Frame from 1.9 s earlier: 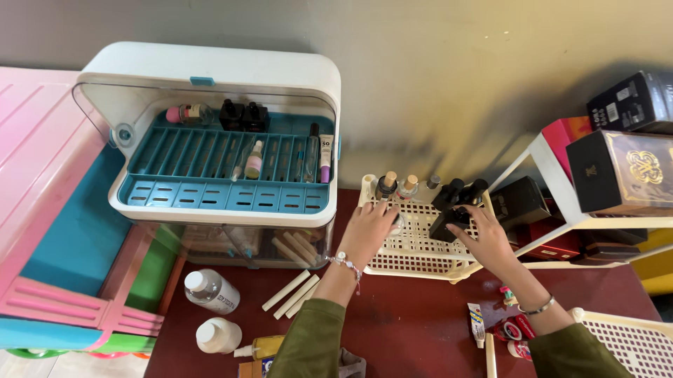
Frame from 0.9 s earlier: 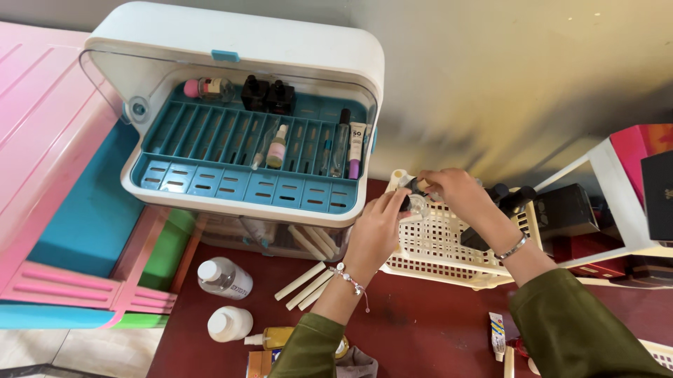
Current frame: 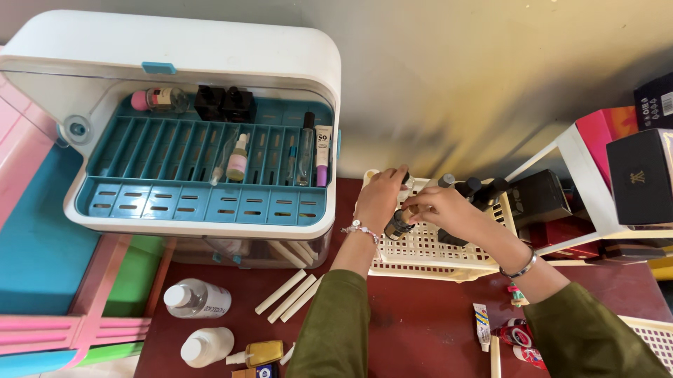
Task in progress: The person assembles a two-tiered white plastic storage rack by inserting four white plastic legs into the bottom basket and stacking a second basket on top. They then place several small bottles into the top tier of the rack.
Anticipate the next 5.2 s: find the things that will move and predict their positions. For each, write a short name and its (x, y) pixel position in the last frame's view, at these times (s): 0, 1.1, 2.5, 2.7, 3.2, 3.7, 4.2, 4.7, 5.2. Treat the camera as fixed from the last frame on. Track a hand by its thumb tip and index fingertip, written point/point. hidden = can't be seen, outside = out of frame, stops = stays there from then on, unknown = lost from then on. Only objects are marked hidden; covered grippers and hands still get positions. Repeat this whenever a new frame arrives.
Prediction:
square black perfume bottle: (452, 236) (452, 236) (455, 224) (444, 210) (443, 204) (509, 194) (505, 167) (446, 174) (440, 179)
dark round bottle with wooden cap: (400, 223) (393, 200) stops
left hand: (392, 195)/(403, 170) (399, 215)/(388, 191) (406, 221)/(387, 186) (406, 220)/(387, 185) (412, 216)/(386, 185) (459, 198)/(457, 179) (444, 200)/(446, 201) stops
right hand: (414, 219)/(408, 206) (420, 208)/(415, 189) (464, 233)/(461, 206) (453, 218)/(463, 194) (449, 214)/(461, 191) (523, 206)/(540, 188) (514, 176)/(534, 161) (452, 183)/(455, 161) (454, 189)/(449, 170)

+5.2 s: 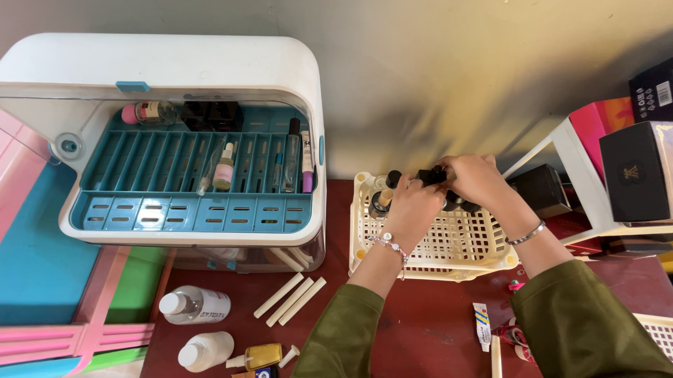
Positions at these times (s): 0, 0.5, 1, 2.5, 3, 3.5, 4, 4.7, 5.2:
small amber bottle with white cap: hidden hidden hidden hidden hidden (318, 356) (318, 356) (320, 354) (325, 327)
left hand: (430, 197)/(436, 197) (442, 208)/(437, 197) (436, 202)/(437, 196) (429, 200)/(435, 193) (430, 201)/(436, 190) (390, 230)/(384, 208) (271, 349)/(267, 333) outside/(303, 351) (324, 345)/(308, 319)
right hand: (445, 187)/(439, 169) (445, 192)/(442, 168) (446, 190)/(446, 173) (447, 188)/(444, 169) (448, 189)/(447, 170) (470, 212)/(478, 184) (402, 287)/(401, 272) (329, 369)/(321, 336) (334, 347)/(335, 316)

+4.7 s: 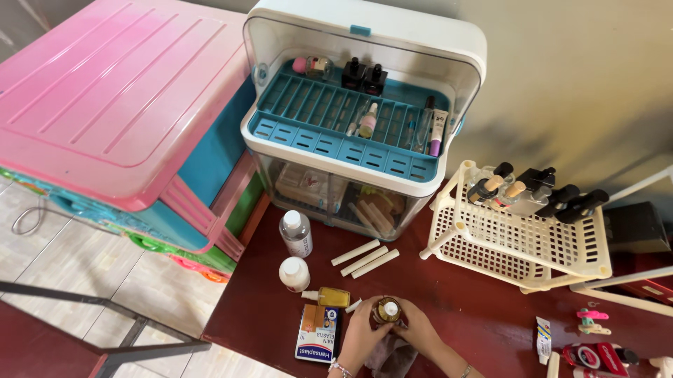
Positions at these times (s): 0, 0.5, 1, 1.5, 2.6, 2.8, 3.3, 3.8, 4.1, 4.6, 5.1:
small amber bottle with white cap: (387, 312) (395, 292) (391, 287) stops
white plastic lattice basket: outside outside outside outside outside outside outside outside (671, 332) (618, 246) (585, 191)
left hand: (391, 326)/(382, 299) (401, 300)/(389, 275) (424, 311)/(414, 286) (496, 329)/(504, 316) outside outside outside (609, 360)/(602, 336) (555, 332)/(544, 299) (503, 251)/(500, 231) (489, 187)/(483, 179)
right hand: (392, 328)/(391, 297) (403, 309)/(408, 283) (450, 329)/(461, 316) outside outside outside outside outside outside outside (668, 221)/(667, 208)

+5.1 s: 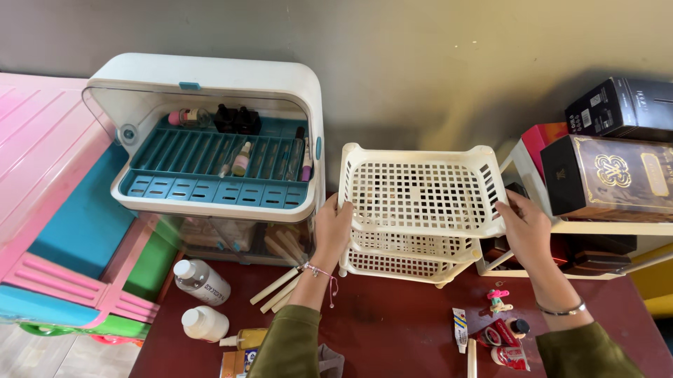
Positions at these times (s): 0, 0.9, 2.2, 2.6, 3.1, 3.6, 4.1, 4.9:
white plastic lattice basket: (423, 192) (415, 335) (401, 325) stops
white plastic rack leg: (472, 359) (472, 359) (501, 258) (520, 253) (513, 248) (499, 248) (486, 242) (489, 244)
left hand: (347, 203)/(347, 196) (343, 337)/(340, 325) (406, 266)/(422, 249) (406, 264)/(419, 252) stops
right hand: (499, 204)/(499, 192) (490, 337)/(488, 330) (500, 269)/(505, 247) (527, 239)/(505, 230) (497, 238)/(487, 253) (482, 241)/(480, 252) (474, 234)/(480, 245) (501, 204)/(514, 231)

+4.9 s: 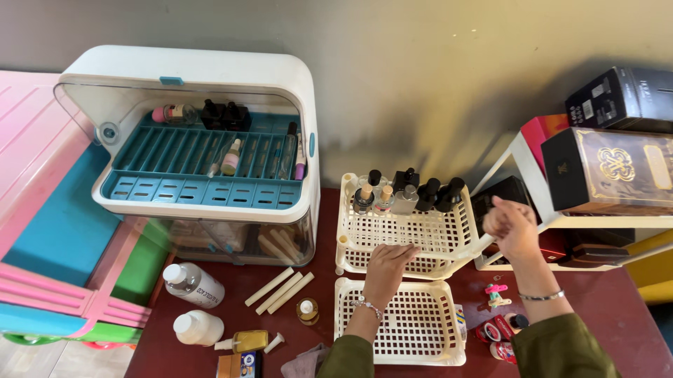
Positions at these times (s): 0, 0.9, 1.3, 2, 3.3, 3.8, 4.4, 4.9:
left hand: (404, 258)/(417, 249) (429, 266)/(424, 255) (447, 262)/(436, 254) (445, 263)/(439, 256) (447, 262)/(438, 255) (446, 262)/(439, 254) (368, 306)/(371, 288) (277, 357)/(274, 338)
right hand: (499, 198)/(514, 226) (514, 202)/(509, 238) (495, 212)/(504, 234) (492, 219)/(501, 235) (488, 210)/(492, 236) (481, 217)/(490, 220) (522, 286)/(530, 282) (412, 301)/(418, 297)

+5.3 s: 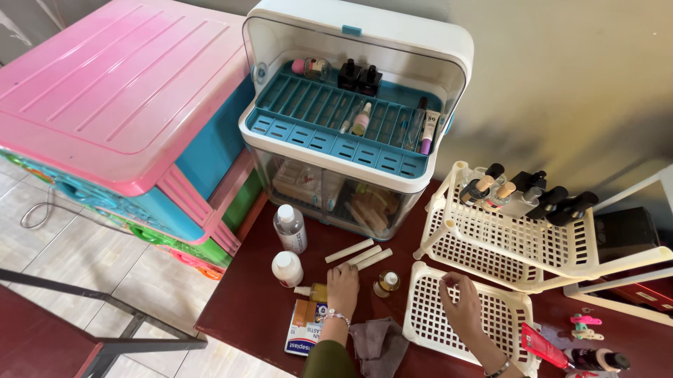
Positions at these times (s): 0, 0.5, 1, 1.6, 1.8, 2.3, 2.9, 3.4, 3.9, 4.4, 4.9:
white plastic rack leg: (372, 260) (378, 255) (505, 204) (474, 152) (473, 148) (469, 145) (474, 144) (472, 146) (468, 141) stops
left hand: (356, 279)/(352, 265) (362, 275)/(358, 266) (471, 234)/(443, 196) (466, 227)/(446, 213) (465, 226)/(444, 214) (465, 225)/(445, 210) (455, 210)/(450, 212) (454, 212)/(449, 212) stops
right hand: (441, 284)/(444, 280) (449, 288)/(452, 280) (503, 182)/(504, 206) (465, 130)/(466, 140) (465, 128)/(465, 139) (457, 128)/(457, 141) (462, 136)/(458, 143) (458, 144)/(465, 149) (480, 138)/(471, 127) (467, 140)/(479, 130) (513, 146)/(527, 122)

